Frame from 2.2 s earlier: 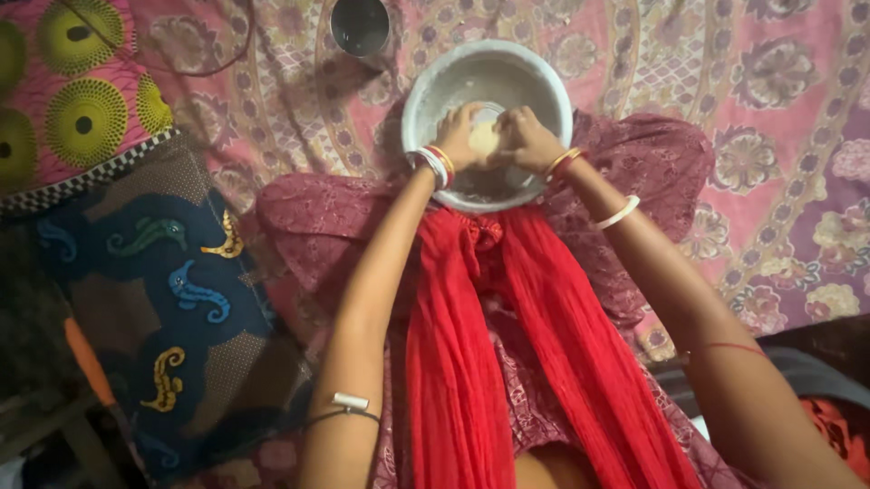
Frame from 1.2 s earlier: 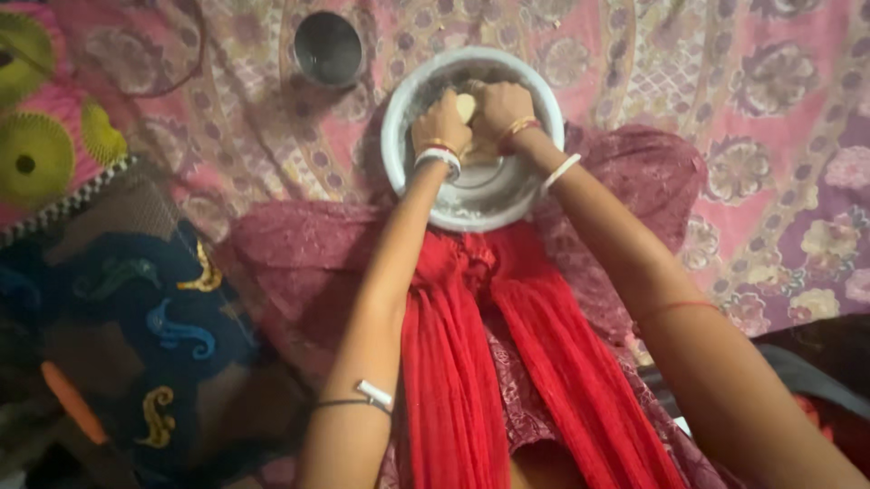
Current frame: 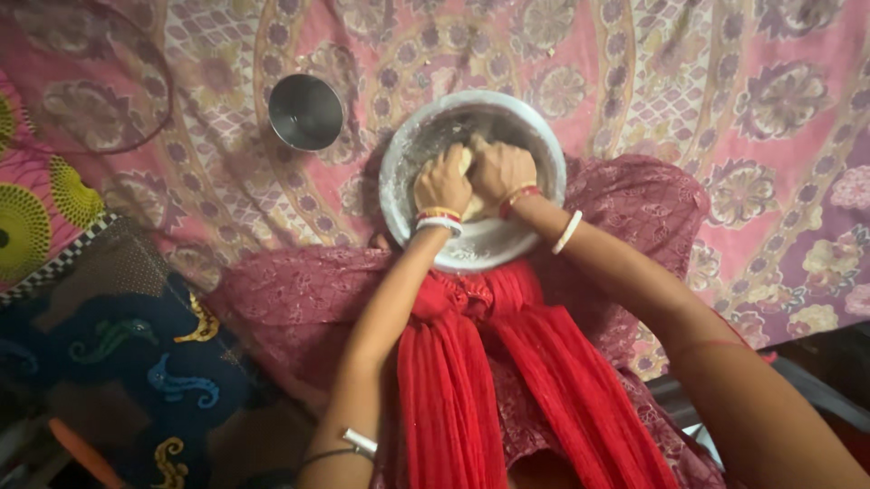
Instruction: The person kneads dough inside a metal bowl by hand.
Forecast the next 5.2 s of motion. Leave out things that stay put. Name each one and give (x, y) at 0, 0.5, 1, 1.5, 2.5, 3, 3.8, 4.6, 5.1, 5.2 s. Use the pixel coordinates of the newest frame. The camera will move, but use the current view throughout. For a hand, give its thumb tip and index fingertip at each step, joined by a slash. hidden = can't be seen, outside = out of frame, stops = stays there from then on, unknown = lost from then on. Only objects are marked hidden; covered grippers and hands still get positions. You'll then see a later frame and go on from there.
pale dough ball: (470, 179) (469, 194) (473, 200) (468, 160) (469, 191) (480, 198) (473, 192) (477, 178) (468, 203) (467, 203)
left hand: (458, 168)/(460, 147) (473, 193)/(433, 134) (459, 190)/(459, 177) (455, 164)/(449, 146) (486, 201)/(449, 124) (471, 196)/(471, 164) (472, 208)/(463, 159) (459, 162)/(460, 145) (463, 223)/(455, 163) (462, 229)/(455, 171)
right hand: (472, 161)/(476, 147) (476, 205)/(500, 159) (471, 198)/(476, 161) (474, 153)/(484, 121) (480, 209)/(461, 154) (480, 196)/(481, 165) (479, 214)/(494, 174) (471, 157)/(477, 141) (482, 216)/(485, 183) (477, 224)/(485, 182)

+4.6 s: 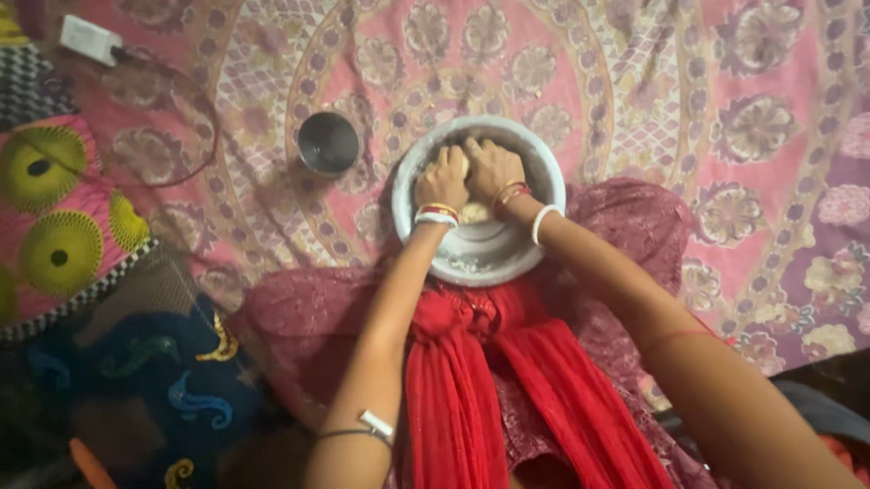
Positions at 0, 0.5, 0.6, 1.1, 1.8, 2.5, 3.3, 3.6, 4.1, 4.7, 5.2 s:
pale dough ball: (470, 185) (464, 208) (463, 208) (480, 202) (470, 155) (470, 197) (468, 184) (464, 179) (471, 206) (461, 185) (465, 191)
left hand: (455, 173)/(455, 158) (460, 225)/(451, 172) (460, 233)/(453, 182) (470, 195)/(472, 170) (458, 169)/(460, 142) (464, 201)/(464, 162) (457, 168)/(457, 146) (467, 188)/(448, 140) (458, 221)/(462, 176) (447, 180)/(439, 159) (493, 216)/(478, 152)
right hand: (464, 165)/(468, 152) (477, 220)/(478, 190) (471, 225)/(477, 187) (485, 187)/(481, 164) (471, 170)/(484, 136) (467, 209)/(467, 171) (468, 171)/(474, 151) (474, 180)/(472, 154) (468, 220)/(466, 173) (463, 167)/(467, 152) (487, 208)/(485, 201)

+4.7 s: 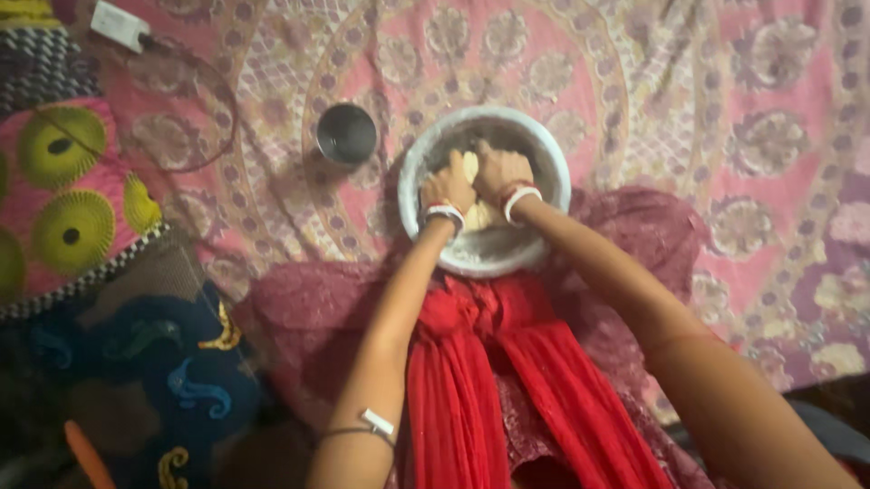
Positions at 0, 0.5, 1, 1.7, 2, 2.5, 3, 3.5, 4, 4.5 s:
pale dough ball: (474, 186) (479, 191) (485, 166) (486, 188) (479, 188) (473, 160) (468, 188) (489, 184) (492, 155) (482, 209)
round metal bowl: (484, 192) (484, 192) (484, 192) (484, 192) (484, 192) (484, 192) (494, 193) (495, 155) (498, 167) (487, 165)
left hand: (461, 181)/(455, 160) (505, 218)/(493, 154) (491, 164)/(496, 134) (487, 195)/(478, 136) (467, 202)/(472, 186) (462, 151)/(458, 136) (443, 163)/(426, 136) (450, 123)/(427, 93) (450, 119)/(435, 111) (441, 118)/(422, 111)
right hand: (478, 167)/(483, 153) (500, 209)/(498, 201) (490, 163)/(498, 156) (500, 199)/(515, 174) (473, 207)/(499, 169) (476, 142)/(483, 127) (472, 187)/(469, 147) (459, 185)/(458, 158) (454, 139)/(454, 133) (494, 212)/(465, 164)

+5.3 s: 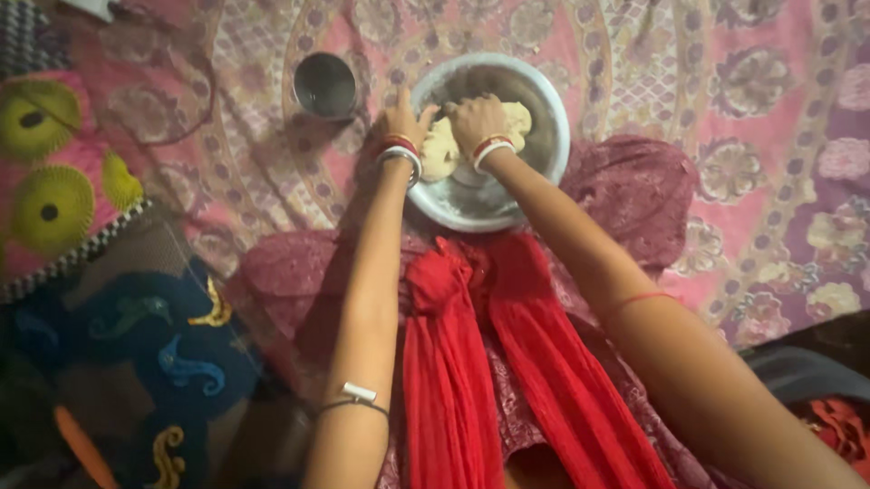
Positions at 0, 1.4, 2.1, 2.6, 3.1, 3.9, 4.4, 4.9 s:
pale dough ball: (473, 137) (470, 132) (477, 158) (468, 144) (477, 158) (481, 130) (480, 139) (474, 165)
left hand: (438, 109)/(408, 90) (459, 135)/(450, 116) (459, 160)/(455, 149) (452, 159)/(438, 144) (478, 174)/(471, 148) (454, 121)/(451, 121) (446, 152)/(440, 123) (465, 167)/(432, 106)
right hand: (458, 114)/(457, 114) (483, 140)/(495, 101) (464, 153)/(463, 128) (458, 131)/(458, 112) (484, 182)/(487, 138) (466, 118)/(473, 102) (497, 119)/(486, 113) (463, 168)/(443, 145)

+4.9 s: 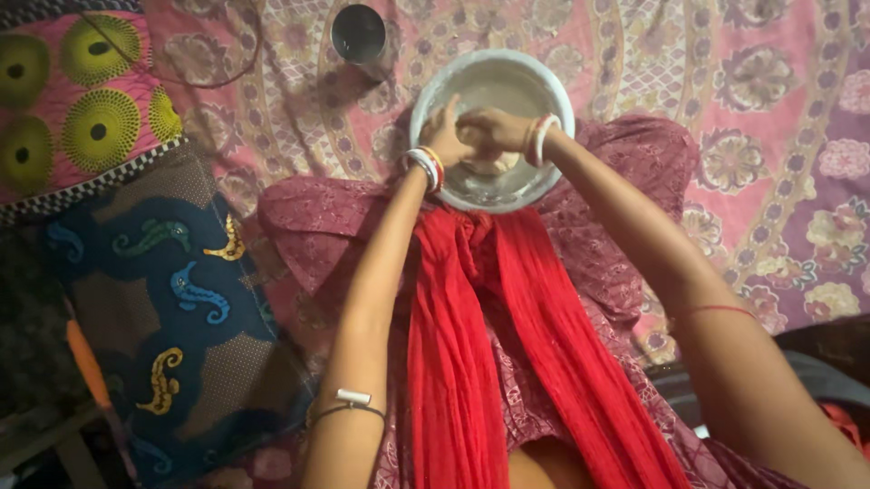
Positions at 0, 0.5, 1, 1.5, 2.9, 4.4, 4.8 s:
pale dough ball: (487, 149) (493, 142) (489, 108) (483, 147) (487, 152) (490, 152) (486, 123)
left hand: (478, 153)/(452, 93) (492, 164)/(489, 116) (480, 108)/(475, 83) (485, 179)/(476, 141) (491, 171)/(488, 127) (483, 163)/(483, 133) (475, 127)/(473, 113)
right hand: (477, 147)/(460, 126) (496, 148)/(489, 103) (487, 107)/(490, 78) (487, 170)/(500, 121) (504, 174)/(495, 117) (495, 156)/(493, 126) (488, 129)/(491, 99)

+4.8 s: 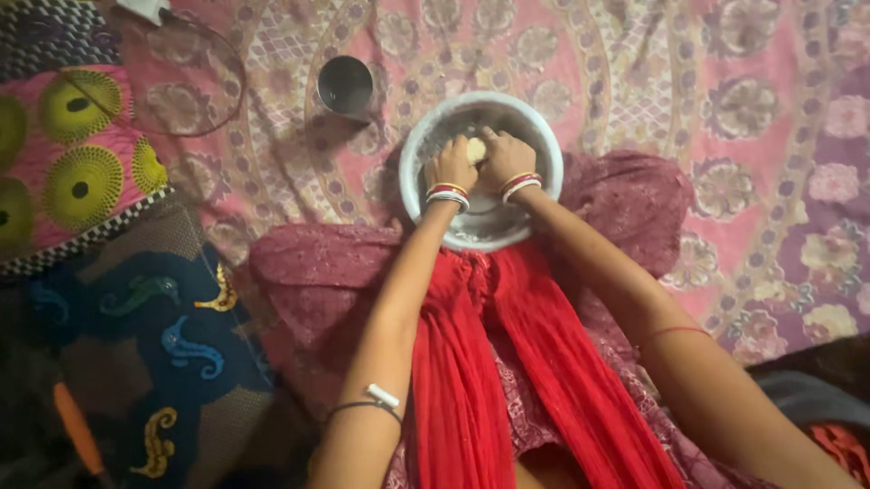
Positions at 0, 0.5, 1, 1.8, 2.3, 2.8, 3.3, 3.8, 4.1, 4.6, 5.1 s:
pale dough ball: (477, 155) (472, 161) (470, 181) (467, 152) (468, 155) (465, 127) (480, 172) (478, 150) (475, 163) (472, 174) (477, 182)
left hand: (467, 159)/(465, 146) (471, 168)/(465, 131) (474, 185)/(472, 158) (464, 176)/(448, 126) (470, 144)/(470, 125) (461, 146)/(457, 111) (471, 159)/(469, 144) (467, 151)/(467, 137) (459, 168)/(459, 148) (477, 181)/(427, 126) (477, 185)/(471, 149)
right hand: (480, 161)/(481, 132) (479, 174)/(486, 144) (483, 174)/(478, 148) (471, 172)/(483, 138) (485, 148)/(484, 121) (476, 144)/(492, 112) (475, 165)/(485, 143) (478, 157)/(487, 128) (493, 166)/(488, 140) (471, 174)/(459, 155) (480, 179)/(475, 150)

